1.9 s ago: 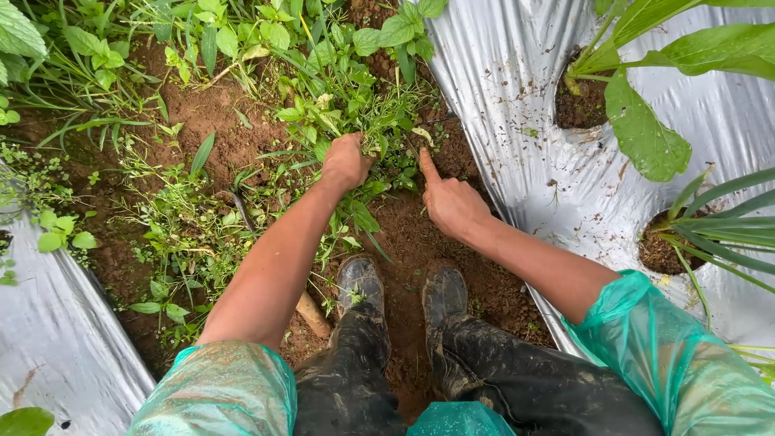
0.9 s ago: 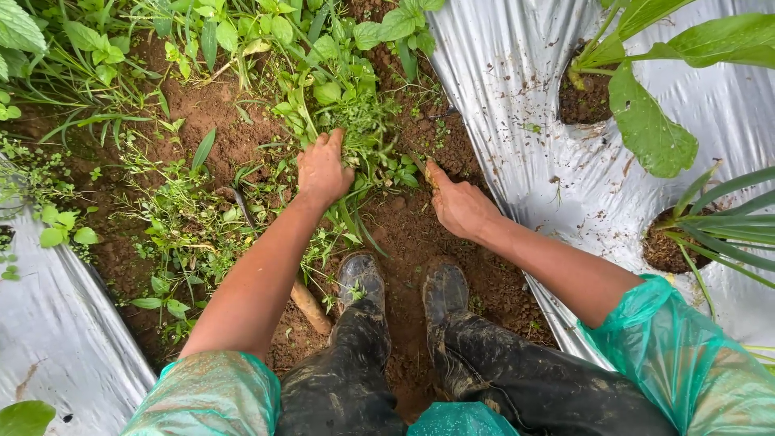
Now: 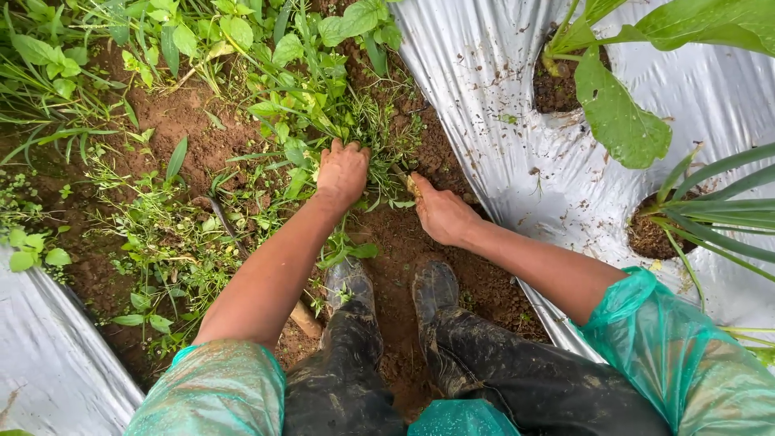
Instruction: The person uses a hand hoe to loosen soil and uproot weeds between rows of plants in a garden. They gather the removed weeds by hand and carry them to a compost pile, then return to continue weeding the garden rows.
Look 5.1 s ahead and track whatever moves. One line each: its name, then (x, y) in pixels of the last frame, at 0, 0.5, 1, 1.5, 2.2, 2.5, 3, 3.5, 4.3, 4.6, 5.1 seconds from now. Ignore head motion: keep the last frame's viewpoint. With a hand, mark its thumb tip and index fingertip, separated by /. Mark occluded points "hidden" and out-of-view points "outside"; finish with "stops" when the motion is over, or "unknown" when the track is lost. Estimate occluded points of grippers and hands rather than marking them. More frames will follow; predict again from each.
small knife with yellowish handle: (409, 184) (400, 187) (398, 187) (395, 186) (395, 187) (396, 186) (397, 186) (394, 184) (401, 184) (399, 193) (391, 194)
large bunch of leafy weeds: (360, 139) (358, 145) (358, 145) (358, 146) (358, 148) (358, 148) (359, 149) (358, 147) (353, 151) (347, 157) (344, 155)
left hand: (353, 170)/(363, 163) (348, 169)/(361, 163) (347, 171)/(360, 168) (347, 173)/(360, 170) (346, 176)/(360, 172) (346, 174)/(361, 171) (353, 183)/(354, 165) (354, 184)/(354, 167) (347, 182)/(354, 176) (353, 198)/(351, 185) (355, 191)/(348, 183)
right hand: (425, 210)/(417, 181) (413, 203)/(403, 182) (411, 203)/(400, 182) (410, 203)/(399, 181) (409, 206)/(396, 182) (408, 207)/(396, 184) (412, 208)/(402, 187) (401, 198)/(395, 179) (416, 210)/(401, 183) (413, 215)/(403, 188) (395, 216)/(390, 203)

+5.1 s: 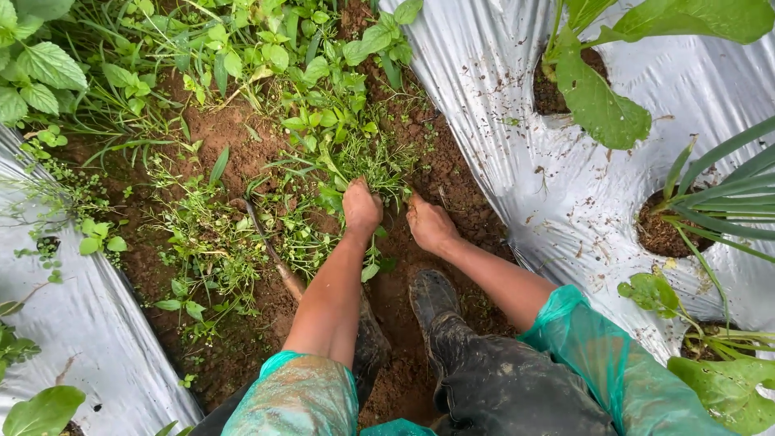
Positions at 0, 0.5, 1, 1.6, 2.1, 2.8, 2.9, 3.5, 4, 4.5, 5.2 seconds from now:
small knife with yellowish handle: (407, 196) (398, 196) (407, 192) (409, 207) (397, 203) (394, 192) (391, 192) (384, 191) (387, 190) (381, 186) (378, 186)
large bunch of leafy weeds: (366, 166) (355, 165) (297, 167) (360, 172) (336, 164) (345, 169) (343, 169) (340, 169) stops
left hand: (375, 199)/(369, 192) (369, 201)/(358, 194) (314, 187)/(290, 179) (375, 201)/(368, 186) (350, 192)/(325, 184) (353, 197)/(344, 178) (353, 199)/(344, 181) (352, 197)/(338, 184) (353, 194)/(338, 181) (352, 193)/(343, 182) (355, 195)/(337, 183)
right hand: (411, 216)/(407, 206) (406, 212)/(402, 191) (420, 217)/(412, 188) (420, 222)/(410, 200) (414, 220)/(403, 199) (405, 204)/(394, 185) (402, 206)/(393, 187) (395, 206)/(384, 184) (399, 205)/(388, 183) (395, 200)/(385, 181) (388, 200)/(378, 180)

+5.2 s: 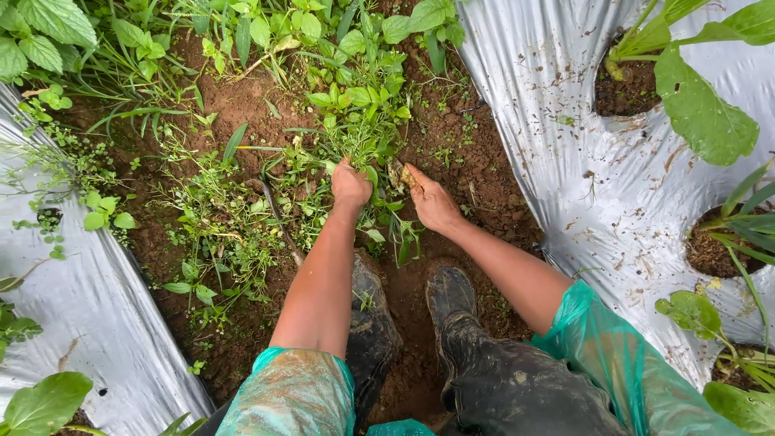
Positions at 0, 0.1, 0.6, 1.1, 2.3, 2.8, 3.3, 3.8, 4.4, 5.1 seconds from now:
small knife with yellowish handle: (406, 174) (404, 174) (415, 177) (409, 179) (426, 186) (434, 189) (422, 182) (367, 130) (265, 176) (289, 206)
large bunch of leafy weeds: (355, 148) (350, 142) (350, 149) (351, 150) (340, 149) (362, 161) (322, 140) (207, 113) (139, 188) (226, 206)
left hand: (373, 181)/(355, 165) (361, 173)/(348, 163) (362, 180)/(346, 165) (367, 178)/(347, 166) (362, 184)/(342, 175) (386, 204)/(373, 161) (344, 184)/(323, 162) (242, 170)/(205, 135) (164, 261)/(146, 210) (272, 237)/(239, 213)
right hand: (416, 190)/(406, 168) (416, 188)/(404, 165) (430, 193)/(417, 170) (419, 197)/(409, 176) (444, 210)/(432, 185) (447, 209)/(438, 186) (440, 206)/(429, 182) (393, 176)/(396, 161) (284, 212)/(294, 192) (297, 233)/(299, 226)

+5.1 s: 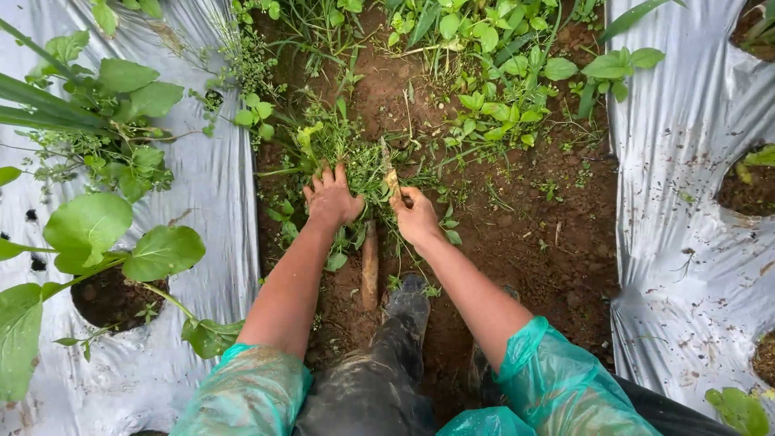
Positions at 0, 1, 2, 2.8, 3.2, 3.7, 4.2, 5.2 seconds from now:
small knife with yellowish handle: (391, 177) (331, 174) (373, 167) (388, 166) stops
hand hoe with wooden handle: (371, 230) (372, 225) (441, 191) (509, 163) (455, 187) (528, 165) (549, 172) (532, 185)
small tuft of grassy weeds: hidden hidden hidden hidden hidden (512, 118) (512, 118) (495, 127)
left hand: (362, 198)/(339, 166) (345, 189)/(341, 194) (380, 191)/(365, 182) (384, 178)/(366, 155) (388, 179)/(367, 157) (396, 164)/(366, 152) (494, 131)/(478, 112) (505, 127)/(501, 128)
right hand: (394, 201)/(394, 197) (364, 243)/(380, 238) (428, 207)/(434, 207) (495, 172)/(497, 169) (445, 202)/(446, 194) (515, 175)/(527, 165) (532, 184)/(551, 177) (518, 197)/(522, 194)

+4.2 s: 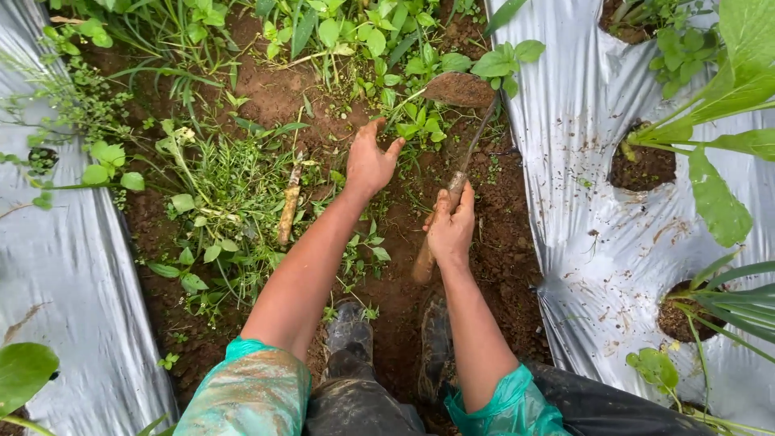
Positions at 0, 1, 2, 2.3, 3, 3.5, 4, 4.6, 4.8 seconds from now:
hand hoe with wooden handle: (459, 179) (446, 193) (425, 210) (430, 213) (419, 179) (420, 166) (422, 168) (419, 167) (397, 191)
small tuft of grassy weeds: (418, 125) (399, 136) (387, 159) (386, 160) (338, 175) (320, 181) (333, 182) (345, 177) (334, 182)
left hand: (401, 141)/(382, 121) (412, 134)/(408, 135) (394, 177)/(395, 172) (393, 175)/(395, 170) (344, 174)/(338, 166) (325, 182)/(322, 176) (325, 193)/(333, 177) (323, 191)/(339, 173) (310, 181)/(328, 172)
right hand: (445, 193)/(463, 181) (435, 207)/(439, 202) (413, 218)/(418, 221) (414, 221)/(416, 226) (409, 186)/(405, 188) (411, 172)/(408, 177) (414, 177)/(409, 183) (412, 175)/(407, 179) (391, 195)/(385, 200)

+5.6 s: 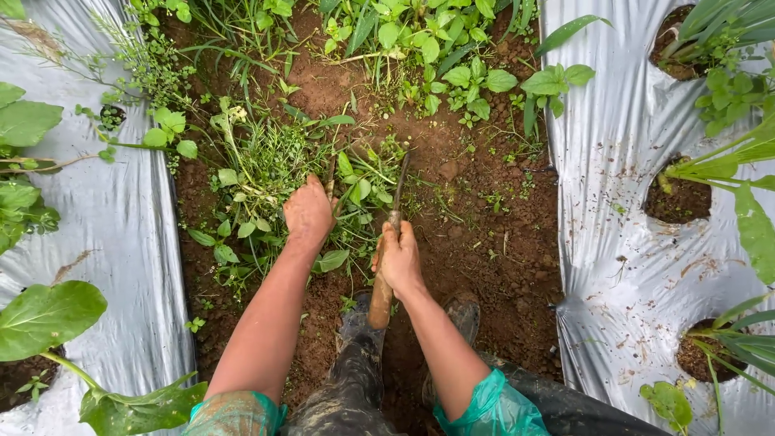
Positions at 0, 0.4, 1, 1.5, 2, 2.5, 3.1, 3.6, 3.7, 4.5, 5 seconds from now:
small knife with yellowish handle: (331, 188) (316, 171) (321, 164) stops
hand hoe with wooden handle: (395, 218) (434, 172) (427, 155) (432, 147) (405, 147) (358, 177) (393, 133) (417, 113) (429, 111) (398, 105) (426, 99)
left hand: (333, 203)/(317, 197) (320, 181)/(306, 169) (317, 175)/(290, 151) stops
right hand: (390, 227)/(383, 230) (423, 173)/(421, 176) (419, 153)/(416, 156) (424, 147)/(422, 150) (398, 150)/(391, 153) (353, 184)/(346, 185) (385, 138)/(380, 141) (407, 109)/(405, 115) (422, 107)/(419, 113) (391, 101)/(390, 108) (420, 92)/(421, 103)

